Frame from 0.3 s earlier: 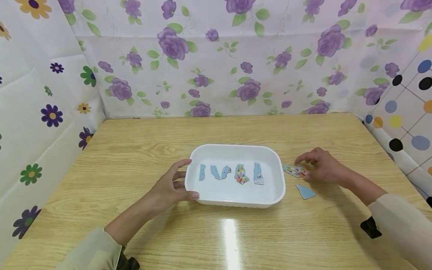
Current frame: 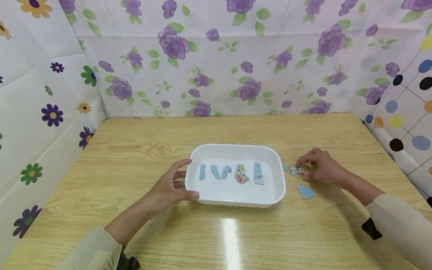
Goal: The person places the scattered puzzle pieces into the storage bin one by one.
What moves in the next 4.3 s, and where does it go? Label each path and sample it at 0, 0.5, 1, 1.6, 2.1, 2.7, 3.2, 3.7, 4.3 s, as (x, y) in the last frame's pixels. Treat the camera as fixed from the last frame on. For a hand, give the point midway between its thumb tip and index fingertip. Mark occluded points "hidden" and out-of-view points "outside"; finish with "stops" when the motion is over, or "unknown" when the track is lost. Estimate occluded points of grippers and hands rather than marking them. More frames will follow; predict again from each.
colorful patterned puzzle piece: (295, 172) (295, 171) (294, 168) (300, 162) (299, 162) (296, 160) (293, 156) (284, 153) (268, 160)
right hand: (294, 172) (294, 172) (295, 169) (300, 163) (300, 163) (297, 161) (292, 156) (285, 156) (270, 161)

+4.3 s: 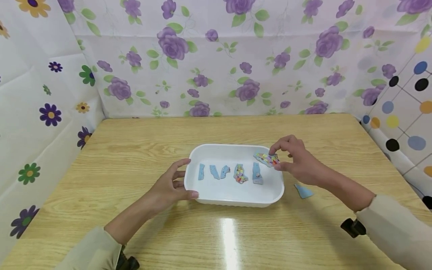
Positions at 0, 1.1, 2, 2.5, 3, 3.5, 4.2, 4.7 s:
colorful patterned puzzle piece: (267, 160) (239, 177) (229, 190) (230, 193) stops
right hand: (269, 160) (243, 175) (231, 187) (237, 180) (245, 179) (253, 171) (268, 167) (283, 167)

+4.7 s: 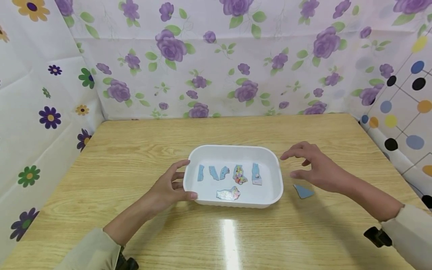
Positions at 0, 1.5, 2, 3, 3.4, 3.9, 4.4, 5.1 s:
right hand: (281, 167) (293, 188) (297, 191) (298, 189) stops

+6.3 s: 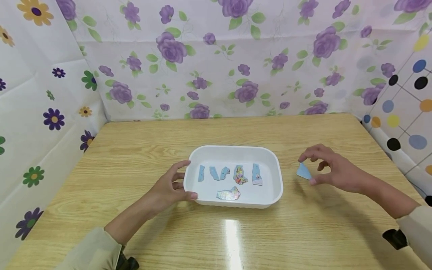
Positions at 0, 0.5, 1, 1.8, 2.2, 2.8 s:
light blue triangular puzzle piece: (304, 172) (291, 168) (269, 173) (256, 181) (254, 194) (259, 196)
right hand: (298, 170) (285, 166) (266, 172) (252, 181) (249, 184) (253, 174)

